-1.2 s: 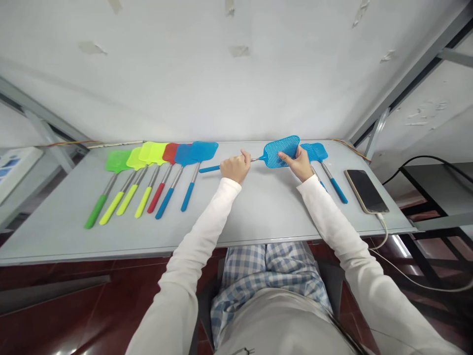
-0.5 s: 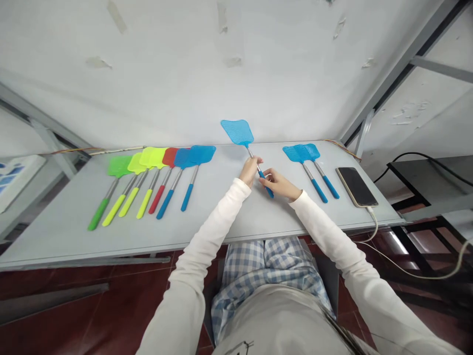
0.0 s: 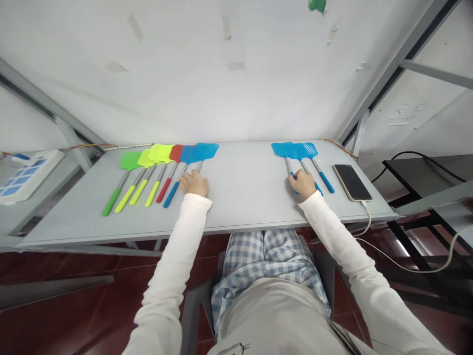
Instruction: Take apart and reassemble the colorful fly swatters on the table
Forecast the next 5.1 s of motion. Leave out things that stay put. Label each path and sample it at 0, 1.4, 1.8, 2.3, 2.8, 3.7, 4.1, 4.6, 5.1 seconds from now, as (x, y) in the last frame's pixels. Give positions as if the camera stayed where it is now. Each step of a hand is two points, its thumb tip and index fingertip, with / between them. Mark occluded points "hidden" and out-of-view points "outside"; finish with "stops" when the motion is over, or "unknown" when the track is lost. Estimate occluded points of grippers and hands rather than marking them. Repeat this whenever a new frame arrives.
telescopic swatter rod with blue handle: (197, 175) (237, 161) (212, 155) (226, 164) (228, 159) (226, 154) (226, 160) (232, 162) (232, 161)
blue mesh swatter head: (205, 151) (285, 147) (320, 147) (296, 150) (292, 160) (291, 147) (298, 146) (308, 149) (320, 143)
left hand: (206, 179)/(198, 173) (261, 161)/(259, 163) (212, 157)/(213, 157) (224, 168)/(220, 169) (232, 161)/(240, 153) (237, 158)/(237, 157) (239, 163)/(239, 161) (250, 162)/(247, 163) (243, 164)/(239, 165)
right hand: (291, 176)/(294, 178) (263, 160)/(263, 161) (306, 145)/(305, 148) (282, 156)/(283, 152) (287, 148)/(284, 136) (285, 145)/(281, 142) (286, 148)/(279, 153) (269, 160)/(267, 156) (283, 152)/(280, 156)

